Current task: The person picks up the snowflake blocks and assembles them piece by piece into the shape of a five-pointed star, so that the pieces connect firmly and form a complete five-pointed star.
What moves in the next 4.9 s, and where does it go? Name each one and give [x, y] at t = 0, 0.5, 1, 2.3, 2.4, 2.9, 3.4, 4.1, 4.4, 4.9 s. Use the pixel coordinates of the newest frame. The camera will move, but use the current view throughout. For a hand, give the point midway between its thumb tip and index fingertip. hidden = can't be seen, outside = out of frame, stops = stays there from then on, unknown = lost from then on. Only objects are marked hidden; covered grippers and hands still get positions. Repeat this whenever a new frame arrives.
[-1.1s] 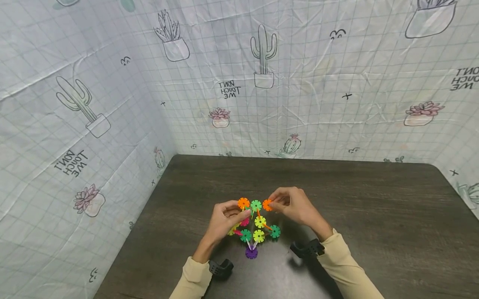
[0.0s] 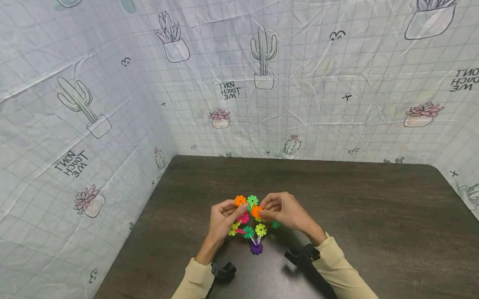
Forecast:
multicolored snowflake block assembly: [252, 224] [253, 223] [252, 220] [257, 228] [257, 228] [256, 225] [256, 224] [256, 224] [257, 226] [265, 215]
orange snowflake block: [257, 212] [255, 211] [255, 209] [257, 216] [256, 216] [253, 212] [253, 211] [254, 209] [253, 210] [266, 201]
right hand: [267, 211] [265, 210] [264, 210] [270, 205] [270, 206] [270, 209] [269, 208] [269, 208] [268, 209] [280, 201]

